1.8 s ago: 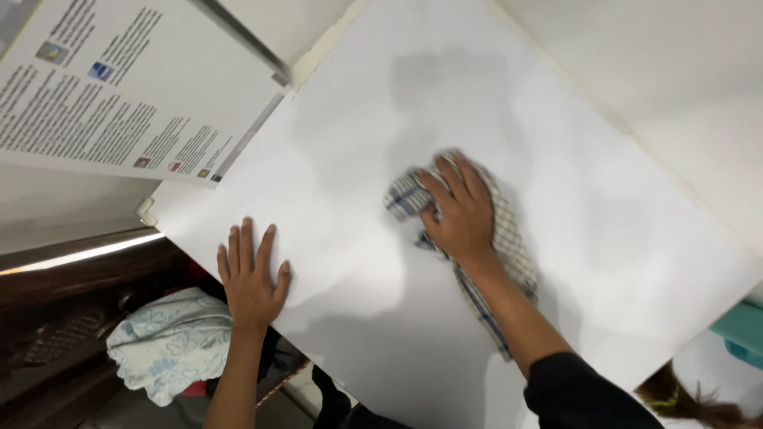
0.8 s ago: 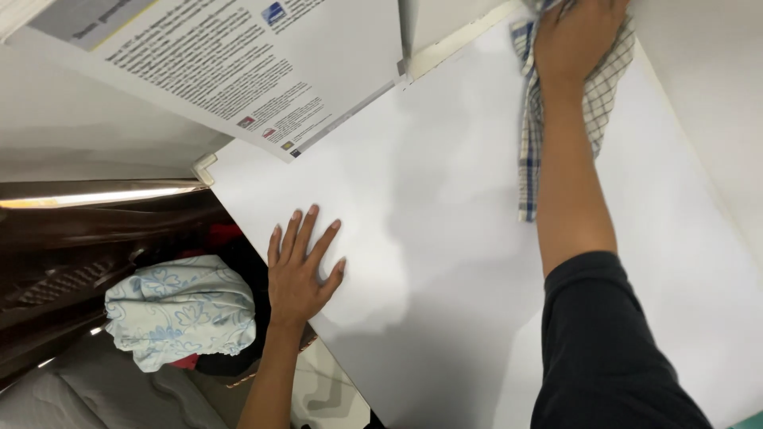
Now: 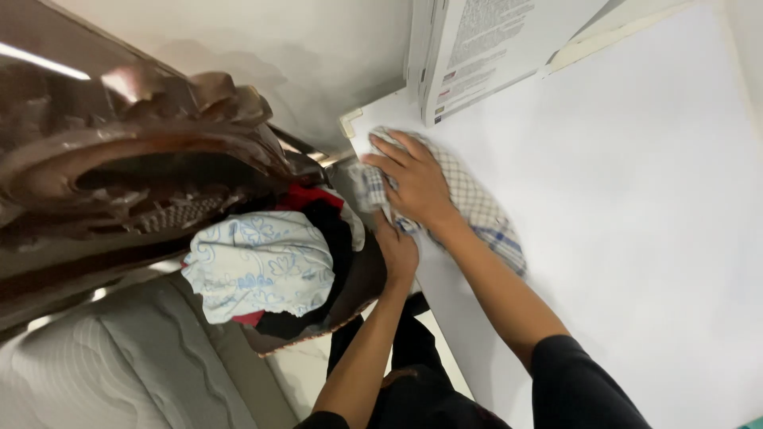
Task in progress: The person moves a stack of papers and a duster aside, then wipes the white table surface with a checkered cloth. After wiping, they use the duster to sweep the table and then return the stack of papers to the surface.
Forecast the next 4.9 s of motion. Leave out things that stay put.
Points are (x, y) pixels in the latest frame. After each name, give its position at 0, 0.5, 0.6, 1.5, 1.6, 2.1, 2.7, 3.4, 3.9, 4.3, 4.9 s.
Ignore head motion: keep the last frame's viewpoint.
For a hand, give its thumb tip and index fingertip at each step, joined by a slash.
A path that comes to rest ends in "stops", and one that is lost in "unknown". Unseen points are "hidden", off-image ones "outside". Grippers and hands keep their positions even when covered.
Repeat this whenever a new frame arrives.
checkered cloth: (441, 197) (527, 285) (535, 278) (607, 410) (589, 409) (614, 382) (736, 378) (643, 402) (566, 411) (550, 400) (574, 421)
left hand: (397, 215)/(378, 197) (398, 209)/(375, 189) (400, 211)/(374, 191) (392, 199)/(385, 177) (401, 204)/(394, 176) (486, 244)/(478, 207) (487, 249)/(473, 216) (489, 248)/(472, 215) (471, 252)/(465, 216) (453, 279)/(459, 237) (469, 284)/(473, 250)
right hand: (389, 173)/(374, 155) (535, 235)/(547, 217) (548, 225)/(567, 214) (617, 393)/(641, 389) (595, 391)/(619, 382) (620, 348)/(647, 332) (752, 341)/outside (647, 367)/(666, 350) (559, 377)/(593, 356) (555, 380)/(584, 371) (575, 402)/(604, 389)

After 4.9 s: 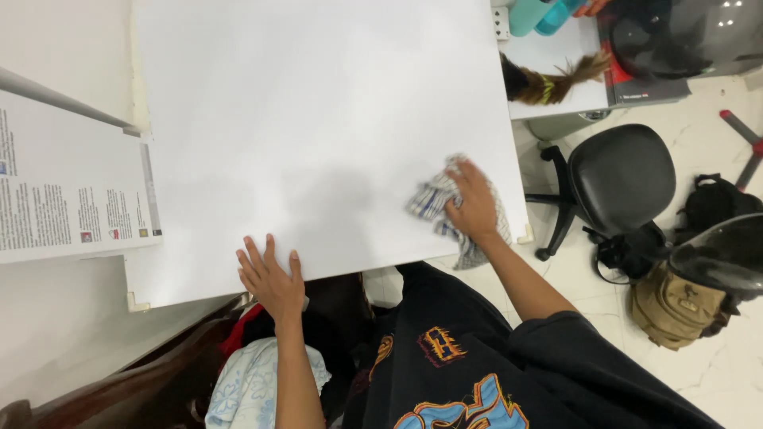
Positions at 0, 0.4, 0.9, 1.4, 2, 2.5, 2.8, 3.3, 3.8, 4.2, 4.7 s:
checkered cloth: (463, 210) (459, 116) (389, 42) (261, 38) (241, 49) (270, 98) (270, 170) (196, 278) (313, 220) (386, 238) (455, 212)
left hand: (293, 253)/(265, 237) (274, 244)/(247, 244) (277, 244)/(254, 237) (278, 243)/(256, 234) (271, 238)/(249, 230) (263, 241)/(247, 230) (245, 258)/(206, 283) (271, 261)/(265, 263) (283, 250)/(245, 272) (278, 252)/(272, 250) (275, 257)/(279, 260)
right hand: (450, 200)/(446, 171) (441, 80)/(442, 50) (353, 33)/(332, 5) (206, 37)/(192, 17) (182, 30)/(167, 3) (219, 107)/(202, 95) (228, 173)/(205, 167) (165, 308)/(140, 313) (265, 202)/(249, 189) (357, 224)/(346, 208) (444, 195)/(433, 178)

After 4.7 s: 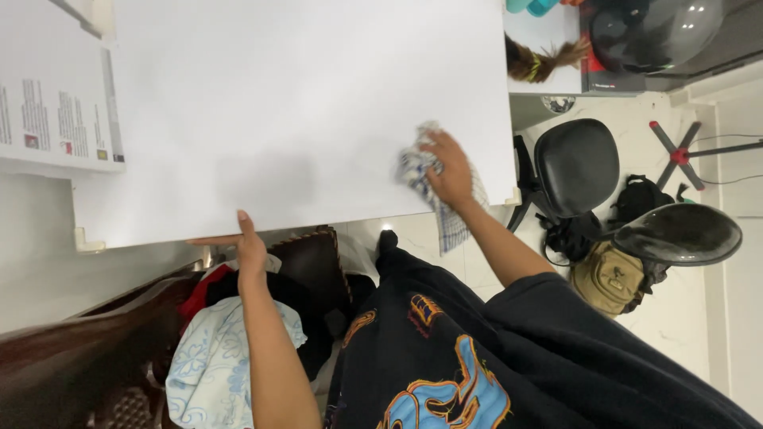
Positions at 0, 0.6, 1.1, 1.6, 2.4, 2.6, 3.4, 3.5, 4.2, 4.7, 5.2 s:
checkered cloth: (441, 185) (492, 144) (517, 50) (524, 4) (465, 81) (451, 208) (479, 165) (452, 187) (470, 196) (464, 197) (411, 233)
left hand: (244, 211)/(245, 219) (265, 193)/(233, 180) (277, 152)/(246, 153) (276, 151)/(247, 149) (277, 164)/(246, 153) (287, 186)/(255, 168) (309, 213)/(289, 187) (308, 215)/(288, 190) (305, 221)/(284, 198) (311, 221)/(290, 198) (311, 222)/(291, 198)
right hand: (431, 166)/(423, 147) (483, 107)/(487, 86) (503, 17)/outside outside (437, 70)/(434, 44) (417, 205)/(402, 187) (461, 142)/(468, 123) (427, 166)/(424, 143) (447, 186)/(442, 161) (439, 192)/(435, 167) (423, 229)/(410, 208)

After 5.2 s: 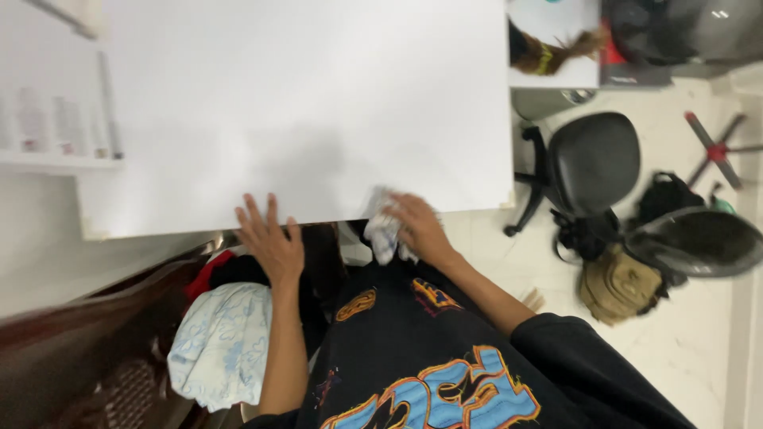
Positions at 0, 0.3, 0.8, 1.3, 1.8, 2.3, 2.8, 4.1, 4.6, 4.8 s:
checkered cloth: (391, 232) (341, 158) (132, 186) (191, 46) outside outside (172, 79) (315, 115) (424, 97) (417, 182)
left hand: (291, 219)/(269, 195) (218, 196)/(169, 193) (118, 233)/(116, 228) (99, 213)/(113, 216) (90, 206)/(69, 209) (89, 206)/(70, 210) (95, 218)/(74, 230) (162, 209)/(114, 193) (247, 197)/(210, 182) (264, 178)/(229, 161)
right hand: (404, 228)/(390, 207) (315, 141)/(306, 116) (77, 206)/(33, 197) (139, 20)/outside outside outside (125, 73)/(88, 42) (284, 92)/(282, 64) (410, 79)/(416, 52) (389, 162)/(383, 130)

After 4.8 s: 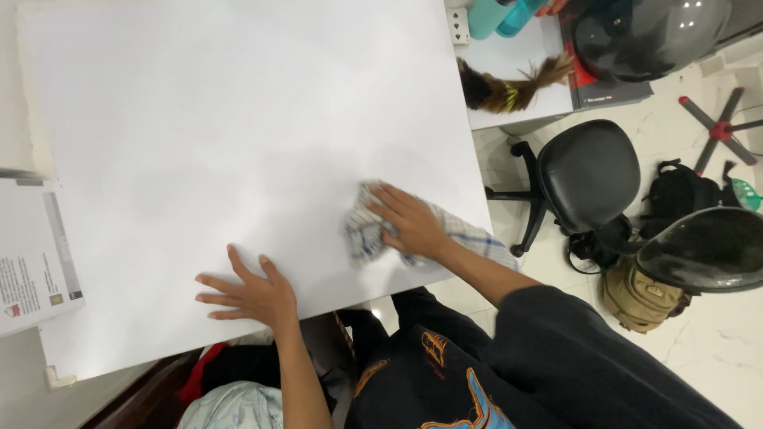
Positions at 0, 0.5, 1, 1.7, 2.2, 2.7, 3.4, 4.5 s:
checkered cloth: (417, 229) (431, 133) (439, 119) (450, 213) (410, 242) (415, 245) (466, 187) (315, 52)
left hand: (267, 252)/(231, 242) (265, 258)/(234, 254) (266, 264)/(237, 258) (266, 268)/(238, 259) (270, 267)/(239, 255) (280, 270)/(272, 249) (280, 270)/(256, 253) (275, 267)/(263, 246)
right hand: (386, 214)/(374, 186) (406, 110)/(401, 77) (414, 102)/(400, 69) (435, 207)/(421, 181) (386, 242)/(372, 221) (397, 243)/(382, 231) (454, 156)/(455, 130) (292, 59)/(260, 45)

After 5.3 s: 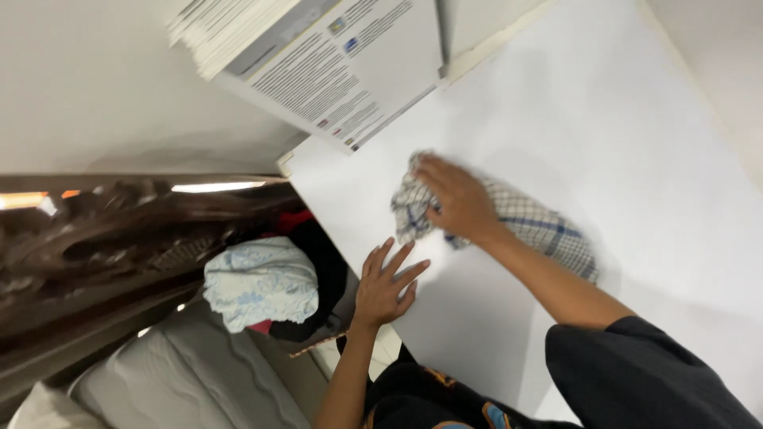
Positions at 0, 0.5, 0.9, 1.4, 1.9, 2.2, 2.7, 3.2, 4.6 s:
checkered cloth: (489, 218) (393, 245) (454, 313) (490, 405) (487, 385) (446, 420) (384, 390) (436, 397) (339, 311)
brown feather duster: outside outside outside outside outside outside outside outside (441, 295)
left hand: (412, 283)/(426, 263) (376, 312)/(389, 292) (351, 318)/(368, 298) (378, 323)/(394, 295) (447, 389)/(444, 341) (447, 409)/(447, 378) (358, 390)/(373, 377) (435, 402)/(421, 372) (354, 270)/(351, 240)
right hand: (432, 199)/(419, 164) (334, 240)/(313, 221) (435, 266)/(448, 241) (495, 371)/(521, 361) (497, 380)/(502, 357) outside/(564, 424) (663, 428)/(676, 407) outside (456, 330)/(459, 306)

